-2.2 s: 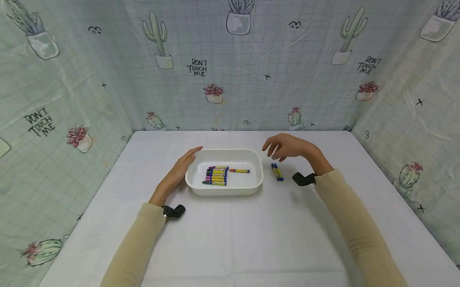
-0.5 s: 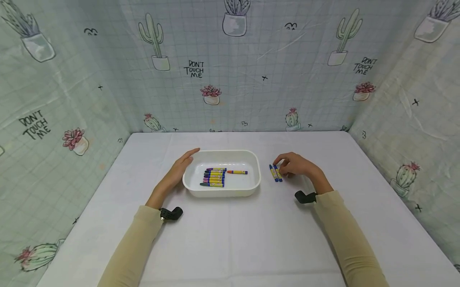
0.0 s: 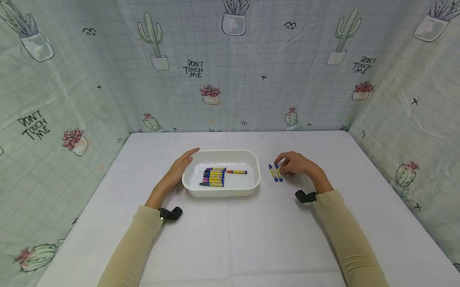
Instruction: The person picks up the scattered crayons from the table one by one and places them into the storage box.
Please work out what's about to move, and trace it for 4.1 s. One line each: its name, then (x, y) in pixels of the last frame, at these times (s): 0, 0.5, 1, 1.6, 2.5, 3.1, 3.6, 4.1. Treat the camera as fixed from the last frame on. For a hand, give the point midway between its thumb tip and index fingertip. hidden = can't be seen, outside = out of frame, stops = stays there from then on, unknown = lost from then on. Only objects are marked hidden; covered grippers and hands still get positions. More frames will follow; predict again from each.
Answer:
blue crayon with yellow wrapper: (279, 173) (281, 172) (281, 170) (281, 169) (280, 166) (276, 159) (259, 151) (241, 153)
right hand: (276, 169) (277, 169) (277, 170) (278, 169) (276, 163) (271, 156) (254, 150) (236, 153)

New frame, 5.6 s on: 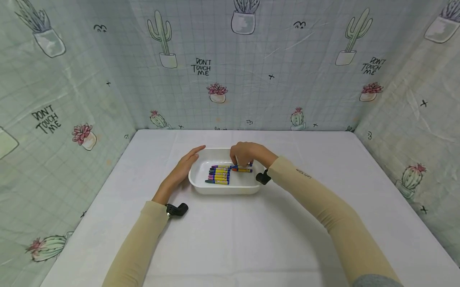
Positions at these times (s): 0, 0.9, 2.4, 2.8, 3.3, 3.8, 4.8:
right hand: (238, 165) (237, 165) (253, 155) (271, 157) (274, 165) (274, 169) (276, 170)

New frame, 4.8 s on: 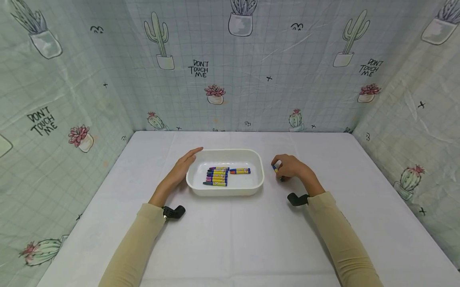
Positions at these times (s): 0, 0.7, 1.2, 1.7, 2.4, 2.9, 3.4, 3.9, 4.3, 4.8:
dark blue crayon with yellow wrapper: (277, 171) (277, 168) (277, 165) (275, 163) (262, 157) (244, 163) (241, 171) stops
right hand: (274, 171) (273, 166) (273, 163) (271, 161) (257, 155) (238, 164) (232, 169) (234, 172) stops

